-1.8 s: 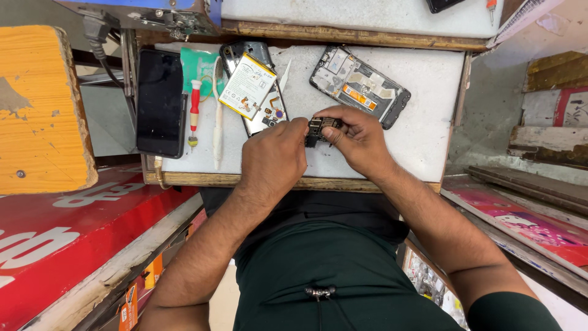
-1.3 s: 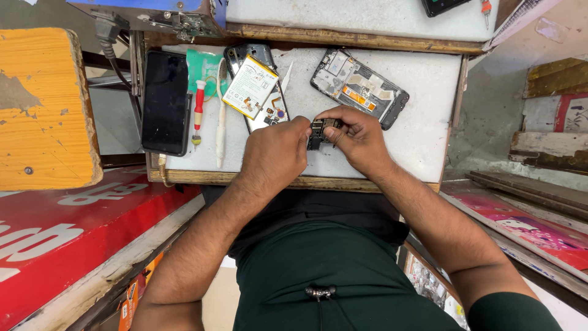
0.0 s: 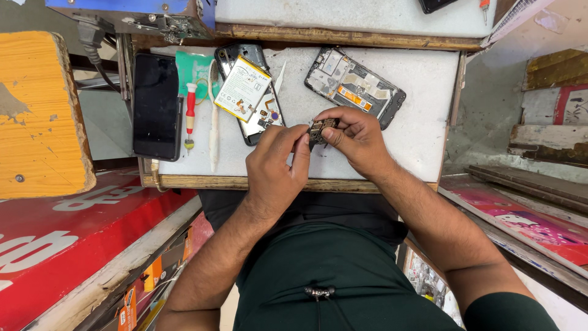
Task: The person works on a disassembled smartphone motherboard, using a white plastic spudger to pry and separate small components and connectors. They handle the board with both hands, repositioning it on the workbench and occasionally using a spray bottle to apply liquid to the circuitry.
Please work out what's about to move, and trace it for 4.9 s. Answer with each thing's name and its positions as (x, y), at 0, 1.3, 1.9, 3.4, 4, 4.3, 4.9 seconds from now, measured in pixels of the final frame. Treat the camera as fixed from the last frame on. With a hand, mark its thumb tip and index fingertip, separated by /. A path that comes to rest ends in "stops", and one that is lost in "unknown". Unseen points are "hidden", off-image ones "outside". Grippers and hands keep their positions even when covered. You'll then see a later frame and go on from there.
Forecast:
left hand: (306, 137)/(304, 125) (302, 136)/(301, 133) (299, 137)/(299, 127) (299, 134)/(304, 130) (303, 136)/(303, 128) (305, 141)/(305, 131) (313, 147)/(312, 137)
right hand: (324, 131)/(317, 121) (315, 135)/(310, 125) (317, 133)/(312, 123) (313, 133)/(309, 125) (321, 131)/(317, 123) (329, 135)/(325, 125) (325, 144)/(328, 135)

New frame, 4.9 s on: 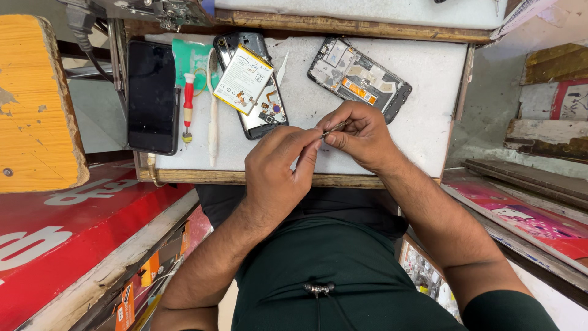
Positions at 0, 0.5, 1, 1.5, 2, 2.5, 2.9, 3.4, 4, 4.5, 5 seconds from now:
small smartphone motherboard: (334, 130) (331, 127) (329, 127) (330, 126) (331, 127) (333, 125) (332, 126) (331, 127) (324, 115) (316, 119) (313, 124)
left hand: (318, 142)/(317, 131) (312, 135)/(313, 126) (313, 136)/(314, 132) (315, 135)/(316, 135) (308, 136)/(307, 131) (317, 136)/(317, 125) (315, 136)/(318, 125) (314, 136)/(316, 133) (312, 127)/(310, 123) (308, 128)/(308, 122) (299, 136)/(298, 124)
right hand: (329, 137)/(331, 128) (326, 135)/(325, 124) (324, 135)/(323, 125) (323, 134)/(325, 125) (331, 133)/(331, 124) (331, 133)/(331, 122) (328, 132)/(329, 121) (327, 134)/(327, 125) (322, 126)/(329, 102) (316, 124)/(322, 115) (315, 123)/(322, 114)

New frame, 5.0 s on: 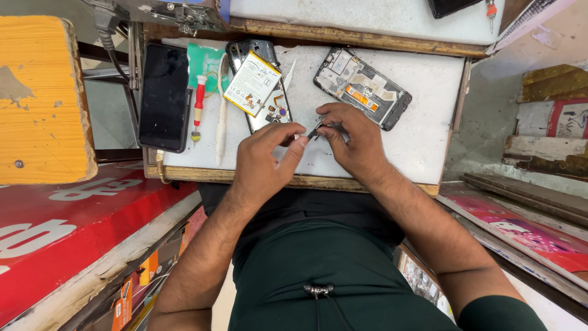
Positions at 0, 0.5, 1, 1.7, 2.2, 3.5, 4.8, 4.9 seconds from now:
left hand: (303, 139)/(302, 128) (306, 130)/(309, 120) (306, 130)/(310, 119) (307, 129)/(312, 121) (311, 120)/(313, 123) (310, 135)/(310, 123) stops

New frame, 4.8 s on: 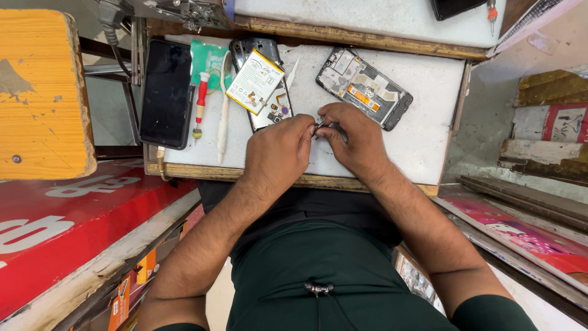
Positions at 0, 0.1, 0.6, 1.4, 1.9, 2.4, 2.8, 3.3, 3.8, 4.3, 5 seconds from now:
left hand: (310, 129)/(309, 125) (311, 130)/(310, 125) (310, 130)/(309, 129) (315, 123)/(312, 124) (313, 128)/(308, 127) (310, 131)/(307, 132) (313, 127)/(310, 129) (304, 126)/(301, 120) (317, 130)/(314, 123) (316, 125)/(317, 115) (318, 123)/(315, 120)
right hand: (318, 131)/(327, 120) (318, 131)/(327, 120) (317, 133)/(328, 124) (317, 130)/(325, 122) (319, 130)/(328, 120) (318, 132)/(327, 124) (320, 130)/(326, 120) (325, 123)/(326, 116) (327, 123)/(332, 117) stops

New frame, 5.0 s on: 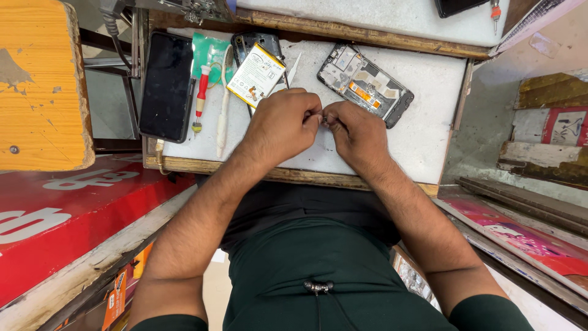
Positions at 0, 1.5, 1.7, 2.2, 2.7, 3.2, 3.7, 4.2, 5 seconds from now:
small smartphone motherboard: (324, 120) (317, 111) (316, 111) (316, 114) (315, 114) (319, 121) (323, 114) (330, 117) (335, 121)
left hand: (317, 120)/(314, 117) (306, 128)/(310, 116) (308, 125)/(313, 114) (304, 133)/(310, 124) (305, 135)/(311, 126) (313, 131)/(309, 120) (311, 130)/(307, 120) (313, 138)/(316, 124) (318, 128)/(318, 118)
right hand: (329, 119)/(331, 117) (321, 128)/(324, 116) (321, 128)/(323, 118) (323, 126)/(322, 118) (323, 125)/(321, 118) (323, 128)/(323, 125) (318, 124)/(331, 115) (329, 125)/(344, 100) (338, 124)/(340, 105)

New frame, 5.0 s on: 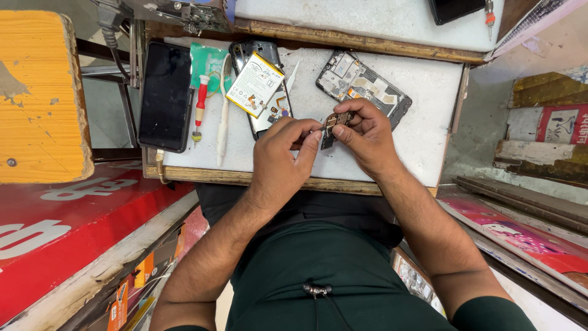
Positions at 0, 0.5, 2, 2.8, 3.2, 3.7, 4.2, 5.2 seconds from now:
small smartphone motherboard: (334, 126) (330, 133) (328, 124) (326, 128) (326, 128) (324, 123) (336, 122) (323, 135)
small thin metal blade tool: hidden hidden (312, 122) (314, 130) (312, 125) (308, 118) (291, 143) hidden
left hand: (317, 135)/(318, 125) (313, 134)/(310, 134) (306, 127)/(306, 124) (311, 133)/(309, 127) (309, 136)/(309, 131) (296, 125)/(298, 120) (287, 143)/(288, 137) (325, 157)/(314, 108)
right hand: (337, 129)/(338, 111) (328, 134)/(323, 117) (335, 122)/(330, 104) (329, 126)/(324, 113) (327, 127)/(325, 113) (329, 121)/(324, 106) (348, 108)/(337, 98) (329, 130)/(323, 112)

